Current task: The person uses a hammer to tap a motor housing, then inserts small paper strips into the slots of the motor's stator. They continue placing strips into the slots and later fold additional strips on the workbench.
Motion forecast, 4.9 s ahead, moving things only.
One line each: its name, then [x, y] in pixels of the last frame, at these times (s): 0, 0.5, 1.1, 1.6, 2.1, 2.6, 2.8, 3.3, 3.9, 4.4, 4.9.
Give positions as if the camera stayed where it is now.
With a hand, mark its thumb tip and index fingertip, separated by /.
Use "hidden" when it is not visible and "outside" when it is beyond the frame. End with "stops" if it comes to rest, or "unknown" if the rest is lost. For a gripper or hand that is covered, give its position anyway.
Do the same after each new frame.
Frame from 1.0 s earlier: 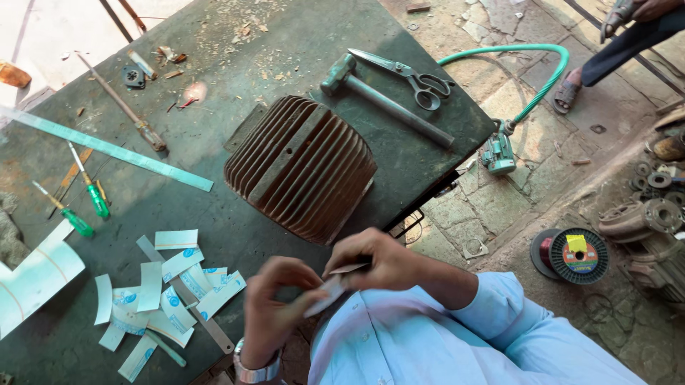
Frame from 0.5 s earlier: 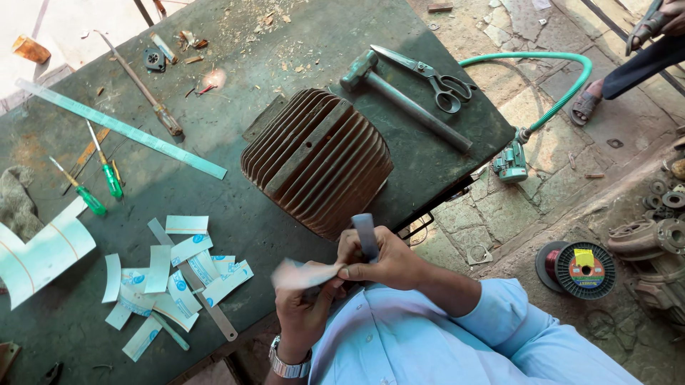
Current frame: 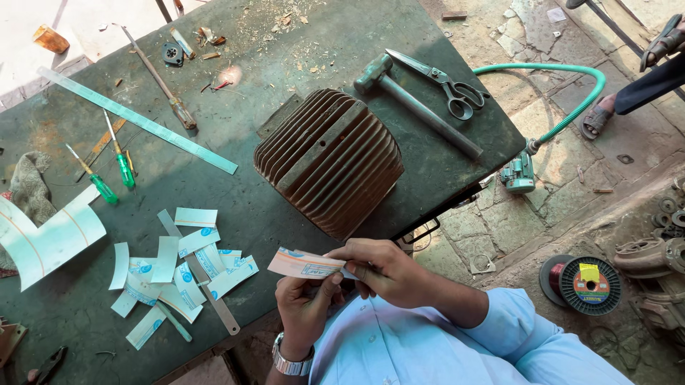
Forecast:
small printed paper strip: [308, 265] [318, 268] [298, 272] [319, 244] [337, 262] [345, 268] [347, 268] stops
short flat metal strip: hidden hidden [476, 165] [355, 220] [344, 236] [341, 256] stops
left hand: [339, 274]/[338, 269] [350, 285]/[350, 282] [326, 283]/[332, 295] [336, 265]/[356, 280] [335, 264]/[339, 254] [343, 271]/[346, 256] [346, 269]/[345, 255] [345, 266]/[348, 257] stops
right hand: [346, 269]/[326, 259] [345, 271]/[325, 263] [464, 186]/[447, 159] [370, 244]/[355, 212] [354, 259]/[342, 225] [358, 260]/[355, 255] stops

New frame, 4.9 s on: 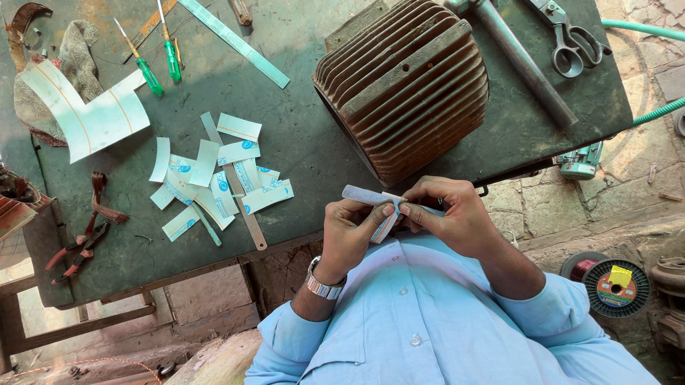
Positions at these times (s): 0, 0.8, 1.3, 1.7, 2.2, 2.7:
short flat metal strip: [390, 201] [389, 201] [386, 200] [383, 200] [366, 188] [419, 161]
left hand: [389, 210]/[392, 204] [388, 208]/[391, 204] [391, 206]/[392, 203] [389, 203]/[392, 202] [379, 193]/[384, 194] [382, 205]/[381, 191]
right hand: [404, 211]/[400, 206] [402, 210]/[398, 203] [400, 204]/[390, 189] [397, 203]/[388, 188] [392, 207]/[377, 182] [425, 196]/[423, 188]

